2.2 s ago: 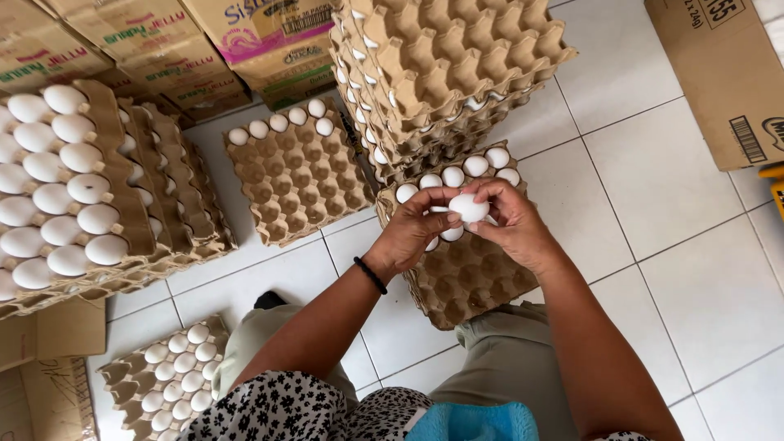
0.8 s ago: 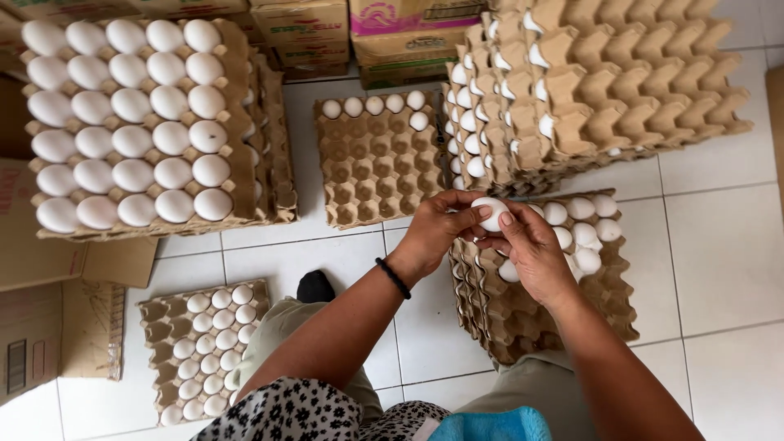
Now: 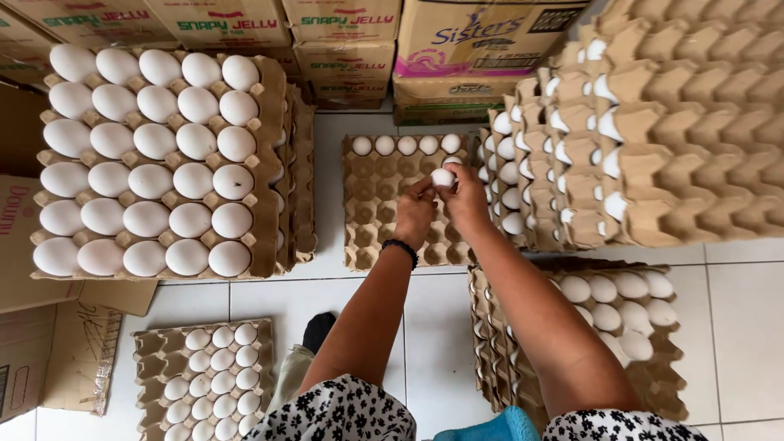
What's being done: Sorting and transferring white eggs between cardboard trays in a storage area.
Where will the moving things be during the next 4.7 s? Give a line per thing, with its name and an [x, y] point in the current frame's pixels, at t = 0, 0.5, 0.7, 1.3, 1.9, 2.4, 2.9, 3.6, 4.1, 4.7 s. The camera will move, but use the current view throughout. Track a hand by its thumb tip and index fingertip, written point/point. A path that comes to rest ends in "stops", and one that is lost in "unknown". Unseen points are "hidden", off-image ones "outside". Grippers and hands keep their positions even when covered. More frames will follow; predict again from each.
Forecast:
white egg: [442, 178] [433, 165] [430, 167] [430, 169] [444, 165] stops
white egg: [636, 345] [636, 345] [636, 345] [636, 345] [636, 345] [636, 345] [646, 332] [661, 337] [657, 337] [649, 348]
left hand: [431, 189]/[432, 178] [432, 188]/[429, 176] [433, 188]/[430, 176] [431, 195]/[428, 181] [525, 243]/[519, 244] [584, 346]/[579, 341] [631, 367]/[633, 346] [619, 356]/[631, 336] [641, 333]/[645, 314] [646, 369]/[660, 337]
right hand: [439, 186]/[446, 165] [433, 175]/[436, 155] [433, 179]/[431, 160] [438, 188]/[429, 158] [520, 355]/[523, 331] [598, 360]/[605, 339] [641, 361]/[658, 326] [654, 353]/[672, 327] [690, 339]/[653, 328] [675, 340]/[639, 326]

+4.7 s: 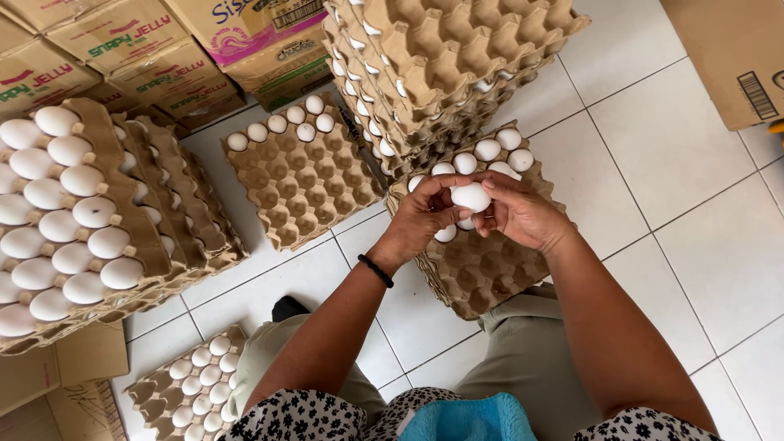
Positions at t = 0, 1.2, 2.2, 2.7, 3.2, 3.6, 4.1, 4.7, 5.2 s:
white egg: [470, 196] [293, 157] [273, 145] [290, 139] stops
white egg: [493, 212] [493, 212] [493, 212] [493, 212] [493, 212] [488, 208] [496, 212] [498, 207] [491, 184]
left hand: [467, 213]/[471, 183] [292, 160]/[289, 154] [290, 162]/[295, 152] [317, 167]/[319, 162] [435, 231]/[438, 231] [473, 215]/[484, 199] [480, 208]/[483, 200] [481, 203]/[486, 197] [478, 191]/[482, 171]
right hand: [489, 181]/[467, 184] [287, 162]/[287, 146] [292, 155]/[273, 140] [346, 213]/[326, 192] [435, 253]/[437, 236] [485, 230]/[486, 201] [497, 227]/[500, 198] [494, 216]/[496, 192] [504, 176]/[490, 168]

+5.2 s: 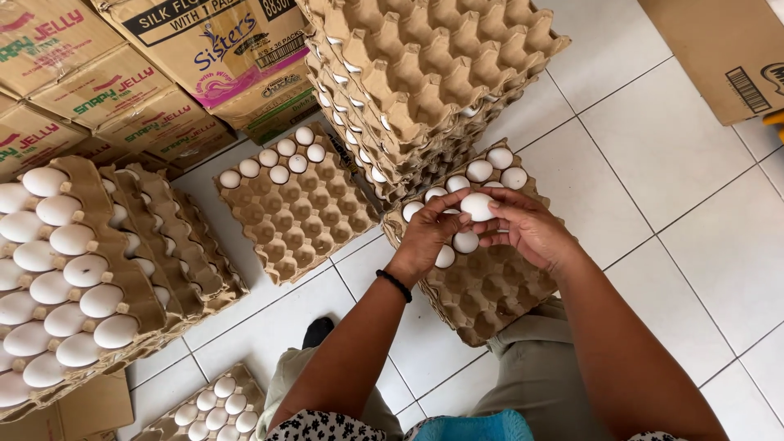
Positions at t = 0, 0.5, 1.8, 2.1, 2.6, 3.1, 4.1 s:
white egg: [479, 207] [461, 206] outside outside outside hidden hidden
left hand: [466, 216]/[469, 195] [458, 220]/[455, 188] outside outside outside outside outside
right hand: [491, 202]/[476, 193] [481, 196]/[466, 203] outside outside outside outside outside/[226, 427]

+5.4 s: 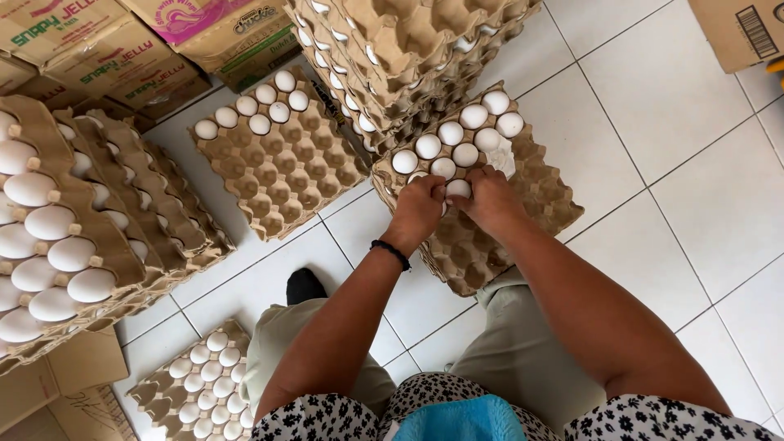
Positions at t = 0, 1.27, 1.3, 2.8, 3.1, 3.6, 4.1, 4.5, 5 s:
white egg: [458, 190] [447, 182] [446, 183] [231, 137] [232, 137] [227, 137] [221, 138] [234, 142] [234, 142]
left hand: [442, 185]/[442, 180] [425, 172]/[436, 167] [424, 171]/[435, 168] [236, 147]/[240, 137] [239, 148]/[239, 137] [242, 149]/[237, 134] [233, 148]/[227, 136] [330, 154]/[333, 147] [432, 189]/[434, 185]
right hand: [450, 203]/[470, 184] [447, 202]/[453, 171] [446, 202]/[452, 172] [236, 148]/[227, 127] [235, 147]/[225, 128] [247, 147]/[228, 134] [250, 151]/[218, 129] [339, 184]/[325, 146] [475, 184]/[476, 168]

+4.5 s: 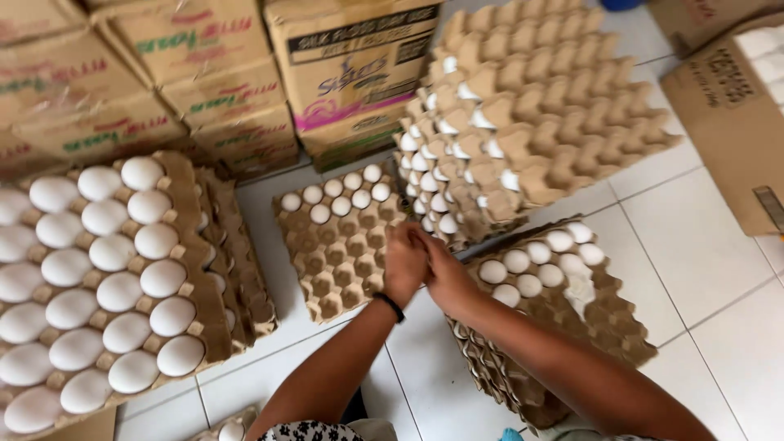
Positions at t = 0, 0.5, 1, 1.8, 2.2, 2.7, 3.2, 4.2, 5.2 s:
white egg: [526, 315] [526, 315] [515, 304] [543, 274] [554, 272] [522, 261] [412, 235] [285, 208] [284, 211]
left hand: [414, 235]/[416, 229] [520, 285]/[520, 281] [492, 291]/[492, 290] [519, 260]/[523, 263] [528, 261]/[532, 254] [505, 259]/[503, 246] [395, 232]/[399, 225] [295, 226]/[291, 208] [308, 231]/[306, 229]
right hand: [423, 266]/[416, 229] [559, 284]/[560, 269] [506, 318]/[505, 288] [545, 290]/[547, 268] [556, 287]/[564, 274] [526, 278]/[523, 245] [413, 252]/[410, 225] [288, 219]/[278, 202] [327, 251]/[311, 225]

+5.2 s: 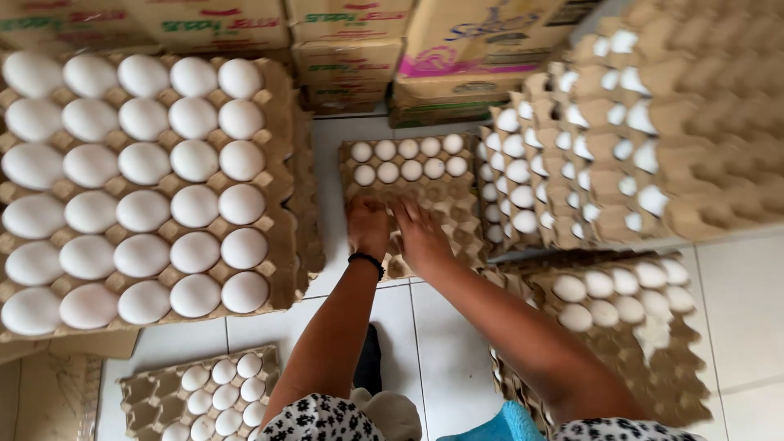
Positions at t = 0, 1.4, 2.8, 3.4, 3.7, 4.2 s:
white egg: [679, 299] [687, 277] [733, 402] [602, 320] [512, 246] [456, 193]
left hand: [380, 205]/[377, 201] [652, 301]/[649, 284] [697, 390]/[704, 357] [575, 289]/[578, 307] [487, 230]/[490, 231] [447, 207]/[448, 188]
right hand: [400, 233]/[392, 201] [677, 285]/[698, 266] [745, 433]/[753, 388] [611, 339]/[613, 307] [514, 265]/[507, 235] [453, 199]/[457, 180]

